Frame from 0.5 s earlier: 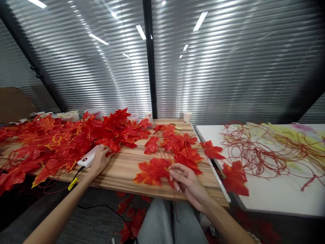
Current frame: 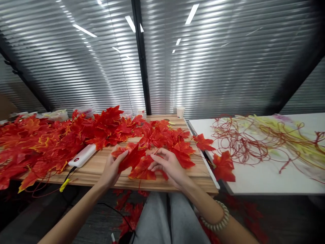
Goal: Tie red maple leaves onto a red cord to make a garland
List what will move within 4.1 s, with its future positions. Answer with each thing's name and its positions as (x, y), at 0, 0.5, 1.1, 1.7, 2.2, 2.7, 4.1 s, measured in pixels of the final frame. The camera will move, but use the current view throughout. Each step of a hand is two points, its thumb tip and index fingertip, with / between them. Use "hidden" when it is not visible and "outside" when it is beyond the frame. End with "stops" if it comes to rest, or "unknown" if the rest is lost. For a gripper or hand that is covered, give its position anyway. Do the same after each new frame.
red cord garland with maple leaves: (162, 146) (164, 149) (167, 149) (169, 149) (169, 150) stops
red maple leaf sprig with yellow stem: (130, 157) (143, 169) (134, 163) (137, 167) (138, 169) (139, 168) (137, 174)
left hand: (129, 151)/(127, 150) (136, 163)/(139, 167) (141, 167)/(141, 165) (146, 165)/(144, 164) (144, 166)/(140, 165) stops
right hand: (152, 156)/(154, 158) (148, 162)/(149, 162) (156, 158)/(156, 162) (149, 164)/(146, 165) (146, 161)/(147, 166) (145, 160)/(146, 166) (147, 162)/(147, 168)

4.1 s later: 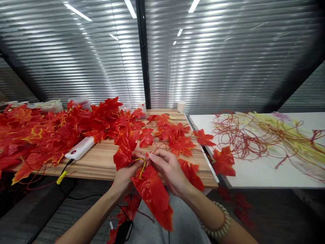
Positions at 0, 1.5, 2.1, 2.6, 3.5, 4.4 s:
red maple leaf sprig with yellow stem: (141, 167) (144, 164) (141, 164) (142, 176) (123, 173) (136, 175)
left hand: (147, 159)/(141, 160) (148, 157)/(143, 158) (146, 158)/(144, 161) (146, 165)/(141, 162) (140, 160)/(137, 159) (140, 162)/(144, 160)
right hand: (150, 156)/(150, 162) (150, 156)/(152, 162) (149, 158)/(148, 163) (152, 157)/(152, 163) (146, 164)/(141, 166) (147, 164)/(143, 170)

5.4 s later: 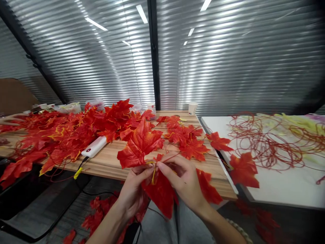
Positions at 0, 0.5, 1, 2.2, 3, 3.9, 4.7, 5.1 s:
red maple leaf sprig with yellow stem: (149, 165) (148, 169) (153, 171) (151, 162) (154, 167) (156, 169) stops
right hand: (159, 164)/(158, 167) (158, 164)/(155, 164) (159, 165)/(156, 166) (164, 160)/(162, 159) (164, 163)/(161, 165) (162, 165)/(159, 166) stops

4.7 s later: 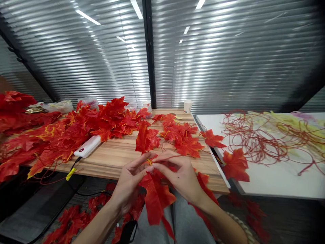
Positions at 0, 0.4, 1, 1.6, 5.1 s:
red cord garland with maple leaves: (180, 143) (180, 143) (180, 143) (179, 143) (171, 137)
red maple leaf sprig with yellow stem: (152, 168) (153, 168) (154, 168) (146, 169) (145, 153)
left hand: (154, 166)/(151, 152) (156, 168)/(153, 154) (155, 168)/(153, 154) (149, 169)/(148, 158) unknown

